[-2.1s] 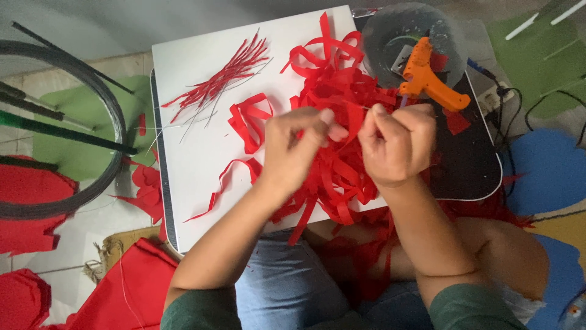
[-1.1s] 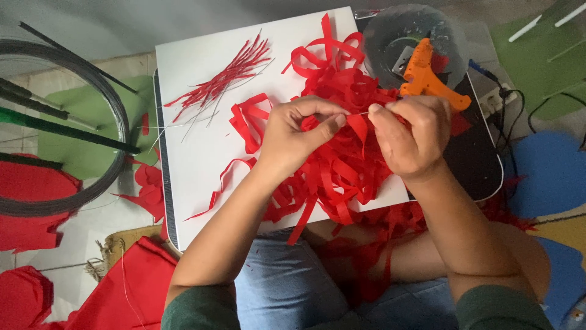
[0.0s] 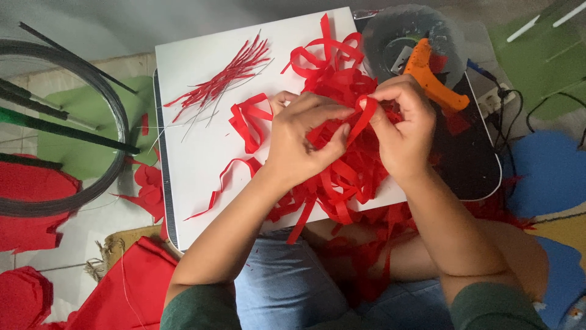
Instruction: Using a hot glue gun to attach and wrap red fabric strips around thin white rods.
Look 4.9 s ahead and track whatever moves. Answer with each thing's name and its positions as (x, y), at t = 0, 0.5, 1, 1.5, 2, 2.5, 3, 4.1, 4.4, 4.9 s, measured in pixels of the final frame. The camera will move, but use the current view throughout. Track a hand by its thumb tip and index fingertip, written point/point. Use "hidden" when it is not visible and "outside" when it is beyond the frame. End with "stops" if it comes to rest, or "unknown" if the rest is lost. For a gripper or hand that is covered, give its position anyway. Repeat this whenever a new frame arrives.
thin white rod: (364, 101) (356, 127) (354, 132) hidden hidden hidden (310, 113) (403, 114) (393, 66) (435, 86)
red fabric strip: (364, 115) (354, 138) (342, 132) (343, 141) (346, 128) (343, 116) (278, 85) (389, 129) (377, 99) (387, 121)
left hand: (352, 126)/(351, 116) (351, 126)/(348, 121) (345, 123)/(347, 117) (347, 137)/(350, 129) (349, 123)/(348, 113) (347, 114)/(341, 109) (258, 64)/(260, 68) (376, 128)/(382, 122) (361, 105)/(364, 103) (380, 128)/(382, 119)
right hand: (362, 97)/(371, 100) (373, 125)/(356, 127) (355, 136)/(351, 133) (357, 147)/(351, 146) (359, 127)/(356, 125) (354, 115)/(350, 116) (431, 131)/(419, 124) (422, 112)/(412, 110) (405, 87)/(439, 27) (389, 114)/(384, 113)

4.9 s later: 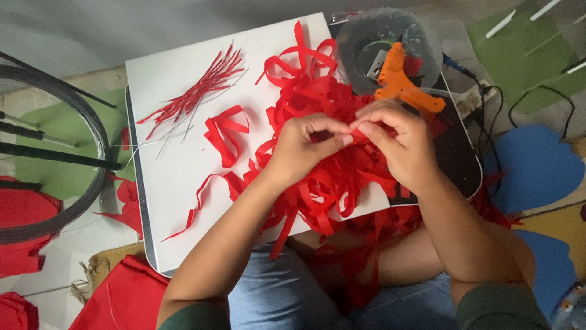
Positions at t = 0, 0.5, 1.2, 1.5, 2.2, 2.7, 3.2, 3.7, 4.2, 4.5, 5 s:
thin white rod: (403, 96) (415, 115) (404, 120) (402, 112) (417, 129) (407, 129) (387, 95) (345, 74) (337, 59) (340, 73) (420, 126)
red fabric strip: (359, 133) (377, 131) (350, 126) (358, 130) (351, 131) (352, 133) (362, 128) (353, 113) (348, 106) (351, 113) (354, 138)
left hand: (352, 141)/(354, 131) (344, 134)/(343, 129) (337, 131)/(331, 132) (344, 136)/(342, 137) (345, 134)/(344, 132) (349, 135)/(346, 130) (338, 133)/(341, 115) (330, 122)/(328, 101) (322, 115)/(320, 95) (329, 122)/(326, 104) (339, 143)/(346, 129)
right hand: (360, 126)/(355, 124) (359, 136)/(362, 125) (358, 127)/(361, 122) (357, 135)/(354, 106) (356, 125)/(352, 128) (358, 125)/(355, 132) (359, 143)/(374, 99) (460, 72)/(576, 32) (433, 85)/(474, 35) (503, 111)/(569, 94) (362, 135)/(360, 137)

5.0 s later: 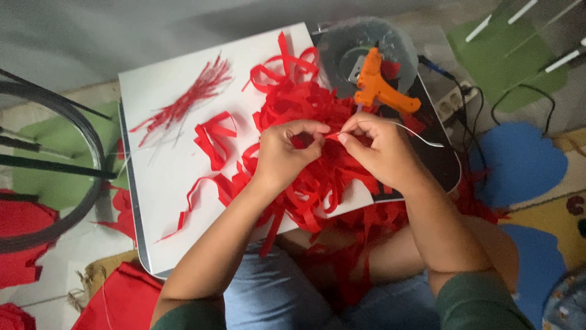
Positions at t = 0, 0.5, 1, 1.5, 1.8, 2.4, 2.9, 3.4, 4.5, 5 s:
orange hot glue gun: (374, 83) (374, 83) (374, 83) (375, 81) (375, 85) (490, 75) (388, 111) (433, 72) (367, 125) (366, 126)
thin white rod: (394, 123) (379, 112) (311, 91) (307, 88) (303, 84) (302, 83) (347, 96) (314, 91) (296, 77) (296, 79)
red fabric strip: (334, 137) (337, 133) (322, 114) (319, 112) (316, 112) (317, 115) (333, 131) (321, 117) (313, 120) (313, 122)
left hand: (321, 141)/(327, 128) (323, 141)/(326, 135) (298, 118)/(300, 113) (298, 113)/(299, 110) (296, 113)/(301, 107) (299, 118)/(304, 112) (325, 133)/(329, 133) (305, 119)/(309, 118) stops
right hand: (342, 133)/(340, 135) (340, 125)/(340, 130) (400, 99)/(423, 64) (390, 108)/(391, 78) (397, 98)/(390, 81) (432, 91)/(462, 53) (330, 142)/(360, 113) (397, 96)/(413, 80) (352, 142)/(356, 131) (351, 143)/(356, 130)

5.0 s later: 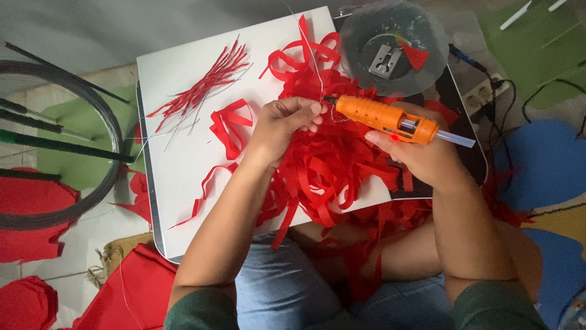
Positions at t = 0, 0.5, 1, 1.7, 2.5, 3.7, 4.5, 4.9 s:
orange hot glue gun: (387, 119) (388, 119) (392, 113) (395, 113) (397, 112) (432, 51) (401, 64) (400, 67)
thin white rod: (315, 66) (316, 66) (319, 66) (321, 66) (322, 68) (329, 79) (334, 83) (340, 85)
red fabric strip: (331, 113) (332, 114) (333, 114) (335, 114) (336, 114) (337, 115) (344, 119) (343, 120)
left hand: (320, 107)/(324, 108) (322, 107)/(325, 111) (324, 109)/(328, 113) (325, 110)/(328, 114) (327, 112)/(330, 117) (322, 114)/(328, 115) (329, 121)/(337, 120) (334, 125)/(339, 127)
right hand: (370, 136)/(375, 123) (372, 135)/(376, 120) (374, 130)/(378, 117) (377, 133)/(381, 116) (380, 131)/(384, 117) (404, 77)/(444, 50) (405, 86)/(415, 45) (346, 113)/(335, 110)

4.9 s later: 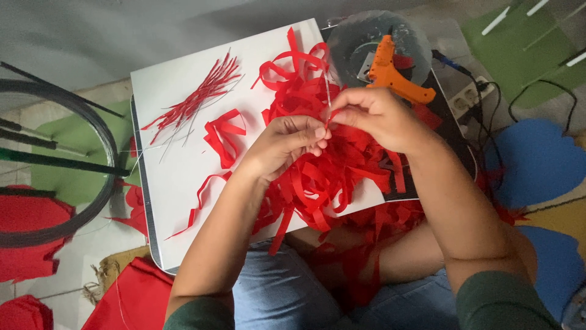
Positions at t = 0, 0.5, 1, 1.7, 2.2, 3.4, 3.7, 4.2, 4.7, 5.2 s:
thin white rod: (328, 92) (394, 95) (368, 109) (357, 101) (376, 96) (395, 95) (380, 92) (365, 97) (381, 115) (351, 82)
red fabric strip: (332, 126) (342, 118) (338, 117) (343, 125) (351, 131) (345, 129) (343, 126) (346, 127) (337, 124) (343, 123)
left hand: (323, 130)/(328, 133) (330, 127)/(329, 120) (320, 121)/(319, 123) (324, 129)/(321, 133) (335, 137)/(333, 139) (330, 133)/(335, 130) (329, 133)/(334, 129) (343, 137)/(338, 106) (327, 132)/(335, 118) (320, 122)/(324, 110)
right hand: (334, 119)/(324, 116) (352, 116)/(351, 134) (353, 118)/(342, 133) (355, 127)/(352, 144) (361, 119)/(371, 148) (348, 121)/(360, 151) (348, 121)/(345, 131) (350, 119)/(348, 124) (344, 125)/(341, 124) (374, 120)/(369, 116)

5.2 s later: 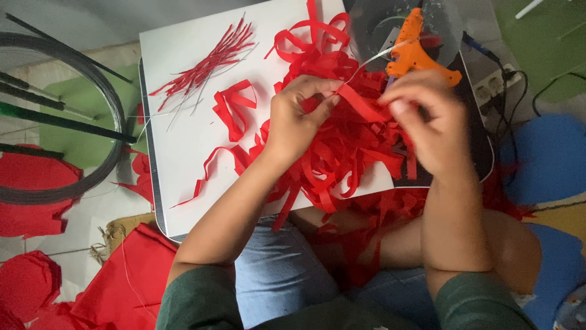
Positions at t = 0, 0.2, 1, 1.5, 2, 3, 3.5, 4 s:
thin white rod: (374, 58) (363, 52) (363, 115) (361, 115) (379, 123) (415, 90) (419, 83) (430, 92)
red fabric strip: (361, 102) (359, 96) (359, 119) (356, 118) (361, 113) (360, 101) (371, 96) (363, 111)
left hand: (336, 99)/(342, 87) (335, 96)/(340, 86) (348, 120)/(350, 93) (354, 118)/(352, 102) (346, 112)/(351, 104) (352, 106)/(352, 98) (359, 119)/(361, 110) (357, 121)/(360, 112)
right hand: (395, 101)/(389, 96) (461, 76)/(459, 62) (368, 116)/(361, 122) (364, 115)/(355, 123) (367, 116)/(366, 118) (364, 106)/(368, 93) (395, 89)/(389, 94) (369, 105)/(366, 107)

